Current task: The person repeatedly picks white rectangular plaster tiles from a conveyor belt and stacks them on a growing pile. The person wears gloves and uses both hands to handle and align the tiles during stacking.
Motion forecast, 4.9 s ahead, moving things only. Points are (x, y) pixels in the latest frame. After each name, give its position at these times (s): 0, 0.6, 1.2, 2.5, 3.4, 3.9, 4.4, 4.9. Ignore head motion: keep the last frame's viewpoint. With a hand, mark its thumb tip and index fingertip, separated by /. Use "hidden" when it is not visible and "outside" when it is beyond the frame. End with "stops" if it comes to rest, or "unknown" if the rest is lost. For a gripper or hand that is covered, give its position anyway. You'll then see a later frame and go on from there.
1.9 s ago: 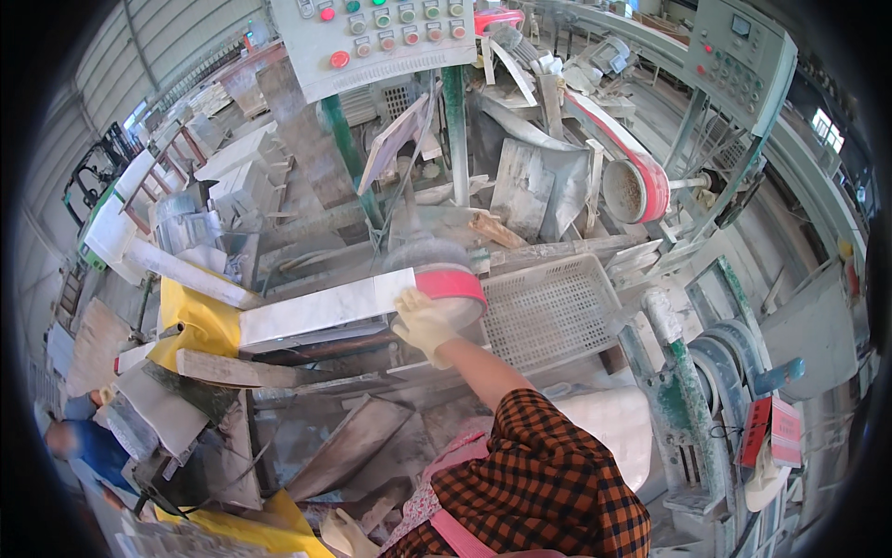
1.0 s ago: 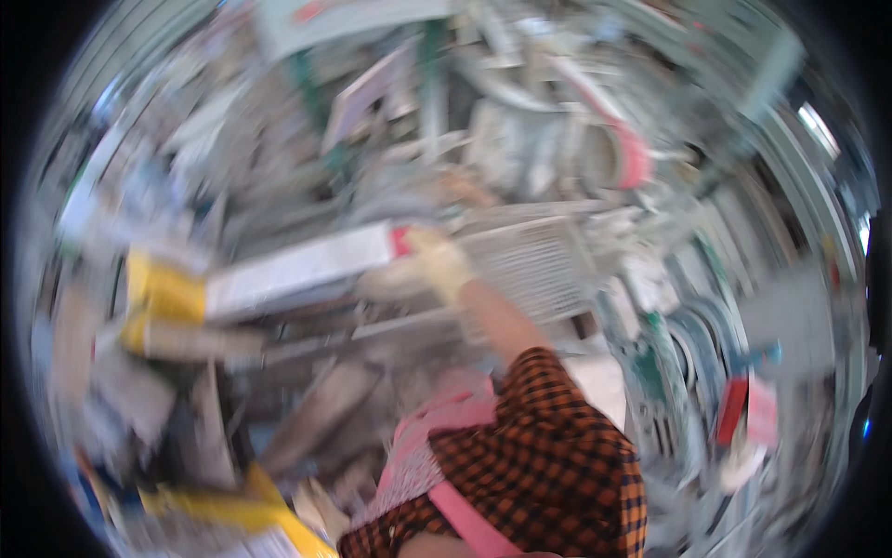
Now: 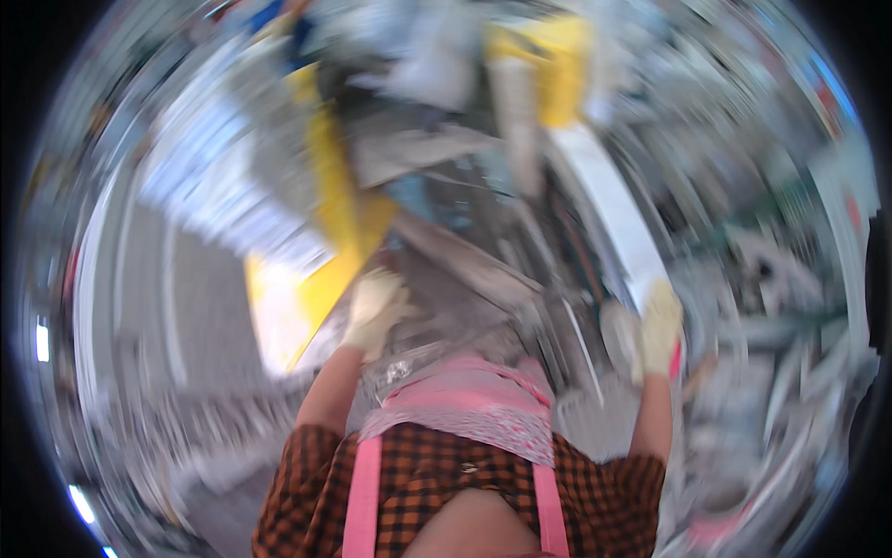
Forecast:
white rectangular tile: (648, 290) (599, 256) (319, 288) hidden hidden hidden hidden hidden
white rectangular tile: hidden hidden hidden hidden hidden (444, 240) (323, 283) hidden
left hand: (404, 295)/(396, 295) (413, 279)/(407, 272) (308, 291)/(312, 301) (295, 314)/(285, 301) (293, 312)/(285, 305) (299, 304)/(302, 301) (303, 305)/(309, 310) (310, 299)/(295, 301)
right hand: (649, 306)/(657, 282) (585, 253)/(594, 235) (331, 308)/(327, 288) (637, 283)/(649, 249) (626, 234)/(627, 208) (450, 232)/(445, 222) (311, 302)/(314, 275) (359, 304)/(345, 272)

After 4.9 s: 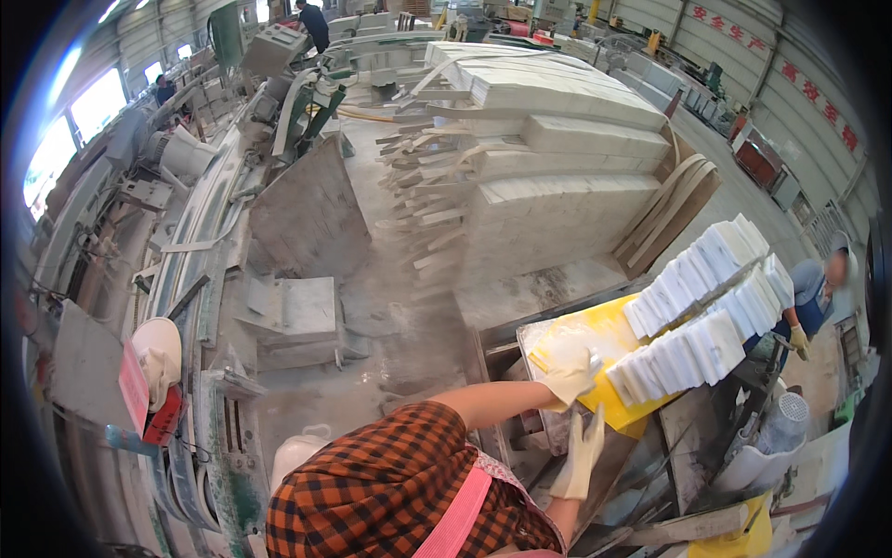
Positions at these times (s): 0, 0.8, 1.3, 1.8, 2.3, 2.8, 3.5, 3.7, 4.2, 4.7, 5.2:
right hand: (577, 421)/(602, 405) outside outside outside (692, 543)/(701, 552) (724, 519)/(732, 527) unknown

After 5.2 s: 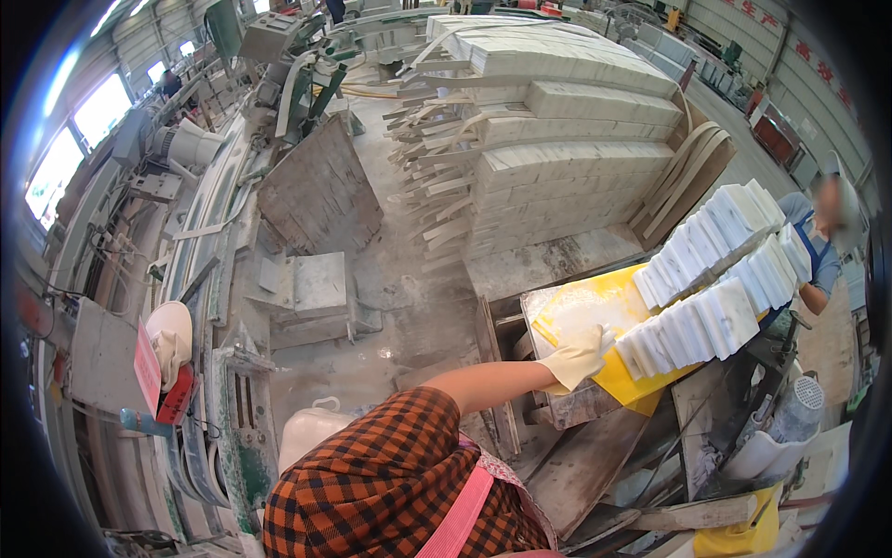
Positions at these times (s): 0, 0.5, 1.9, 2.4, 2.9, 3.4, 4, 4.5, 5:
white rectangular tile: hidden hidden outside outside outside outside (591, 340) hidden hidden
small stack of white tiles: (588, 342) (588, 340) (562, 319) (568, 323) (563, 321) (571, 338) (575, 327) (574, 341) (563, 327)
left hand: (595, 358)/(596, 342) (595, 357)/(596, 341) (585, 329)/(580, 314) (589, 323)/(586, 296) (582, 319)/(580, 292) (591, 344)/(583, 314) (599, 333)/(592, 322) (595, 340)/(587, 311) (586, 322)/(572, 285)

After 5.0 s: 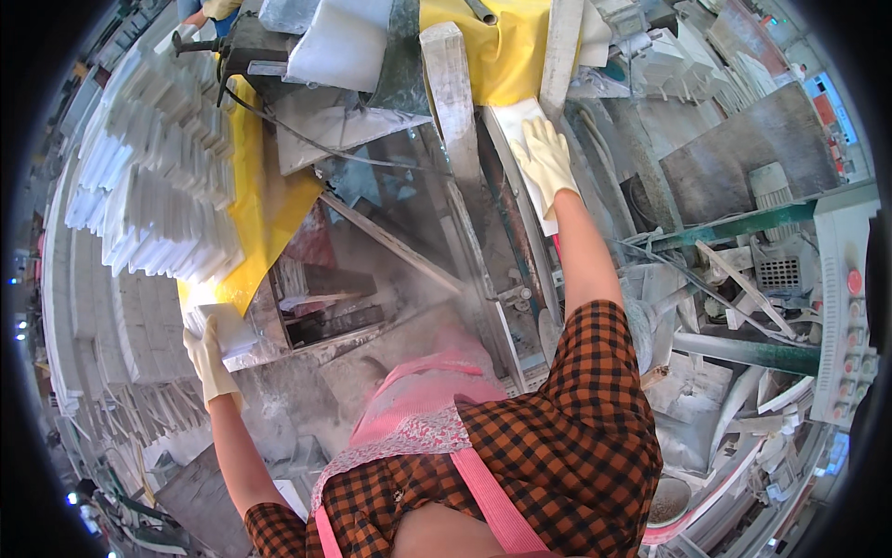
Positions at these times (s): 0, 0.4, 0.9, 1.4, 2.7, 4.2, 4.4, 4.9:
white rectangular tile: (544, 188) (549, 205) (574, 269) (585, 270) (213, 319) hidden hidden hidden
white rectangular tile: hidden hidden hidden hidden hidden (522, 144) (538, 174) (556, 227)
left hand: (208, 314)/(190, 321) (207, 312)/(189, 317) (207, 307)/(195, 309) (208, 306)/(195, 308) (235, 310)/(211, 306) (219, 318)/(184, 328) (217, 314)/(181, 323) (216, 303)/(183, 311)
right hand: (513, 145)/(527, 122) (516, 177)/(534, 146) (572, 256)/(564, 219) (576, 271)/(577, 239) (225, 311)/(229, 286) (493, 145)/(516, 117) (510, 166)/(528, 136) (540, 215)/(547, 183)

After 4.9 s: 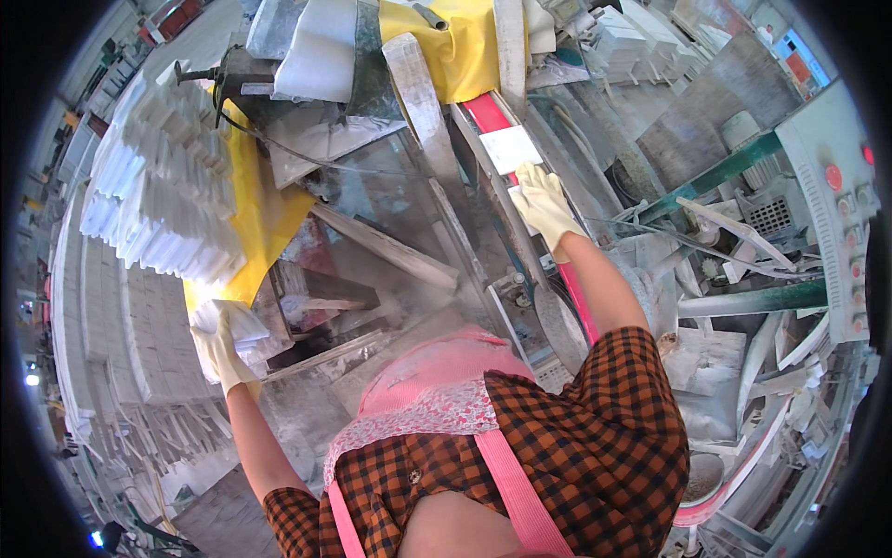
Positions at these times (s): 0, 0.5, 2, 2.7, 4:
white rectangular tile: (535, 205) (537, 209) (253, 275) (263, 320) hidden
left hand: (222, 310)/(192, 322) (223, 308)/(199, 318) (235, 295)/(211, 311) (254, 296)/(215, 302) (207, 360)/(214, 340)
right hand: (517, 195)/(520, 166) (537, 216)/(532, 187) (248, 294)/(252, 276) (268, 344)/(253, 296) (229, 286)/(232, 291)

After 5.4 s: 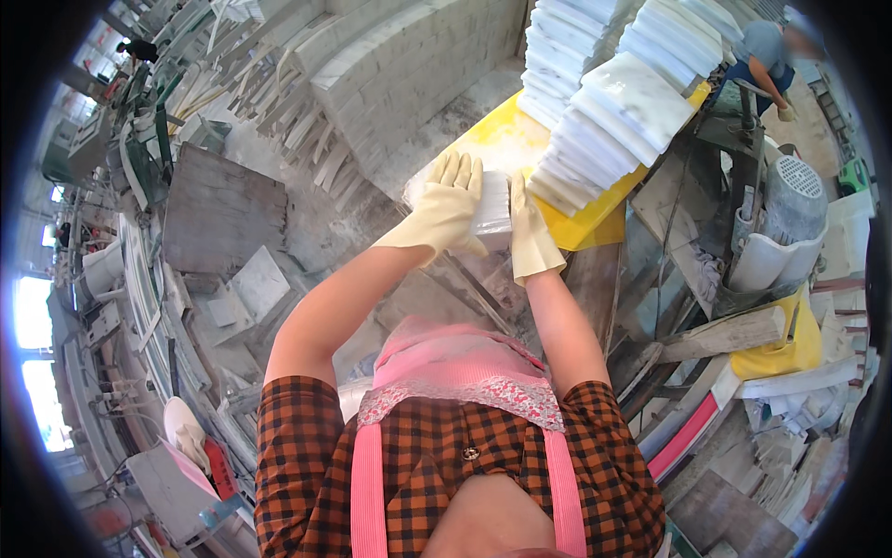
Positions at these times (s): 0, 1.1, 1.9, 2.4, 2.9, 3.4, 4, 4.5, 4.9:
small stack of white tiles: (481, 204) (505, 231) (352, 43) (341, 11) (341, 10) (326, 16) (329, 18) (315, 12) (329, 15)
left hand: (473, 248)/(471, 158) (480, 255)/(489, 182) (321, 51)/(353, 17) (313, 24)/outside (313, 17)/outside (315, 15)/outside (318, 15)/outside (294, 38)/(295, 21) (311, 24)/(314, 19)
right hand: (516, 178)/(504, 173) (537, 228)/(529, 219) (341, 61)/(366, 54) (325, 35)/(358, 17) (327, 37)/(364, 25) outside (337, 7)/(349, 22) (327, 7)/(335, 29) (333, 20)/(350, 30)

